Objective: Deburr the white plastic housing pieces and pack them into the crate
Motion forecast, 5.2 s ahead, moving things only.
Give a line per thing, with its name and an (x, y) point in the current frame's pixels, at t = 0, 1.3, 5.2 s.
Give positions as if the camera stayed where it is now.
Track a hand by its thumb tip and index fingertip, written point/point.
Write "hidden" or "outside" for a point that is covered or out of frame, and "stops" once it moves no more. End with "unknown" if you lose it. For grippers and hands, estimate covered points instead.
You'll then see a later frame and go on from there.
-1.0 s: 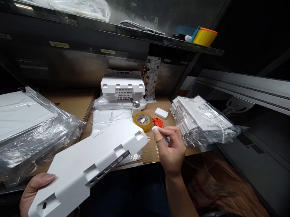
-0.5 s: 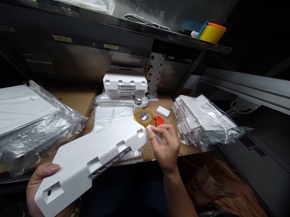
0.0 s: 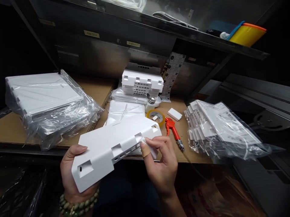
white plastic housing piece: (116, 146) (121, 147) (114, 140)
small white wiping pad: (143, 145) (120, 160) hidden
left hand: (84, 151)/(94, 127) (93, 150)/(98, 129) (97, 139)/(110, 122)
right hand: (144, 146)/(145, 142) (125, 162)/(122, 162) (102, 166)/(87, 163)

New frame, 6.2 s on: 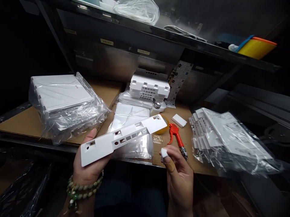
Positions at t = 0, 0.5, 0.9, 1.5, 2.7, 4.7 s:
white plastic housing piece: (123, 138) (136, 146) (134, 149) (138, 146) (150, 149) (129, 157)
small white wiping pad: (164, 153) (182, 147) (182, 148) (196, 147) (190, 153) (173, 129)
left hand: (95, 129)/(116, 125) (83, 136)/(104, 132) unknown
right hand: (163, 157)/(165, 152) (184, 147)/(179, 141) (184, 148)/(179, 141) (198, 150)/(197, 145) (194, 153)/(190, 149) (179, 132)/(176, 128)

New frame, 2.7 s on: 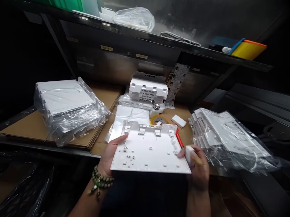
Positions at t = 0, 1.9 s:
white plastic housing piece: (150, 149) (130, 158)
small white wiping pad: (189, 153) (172, 129)
left hand: (128, 135)/(138, 135) (111, 149)/(109, 133)
right hand: (193, 151)/(189, 148) (178, 132)/(175, 128)

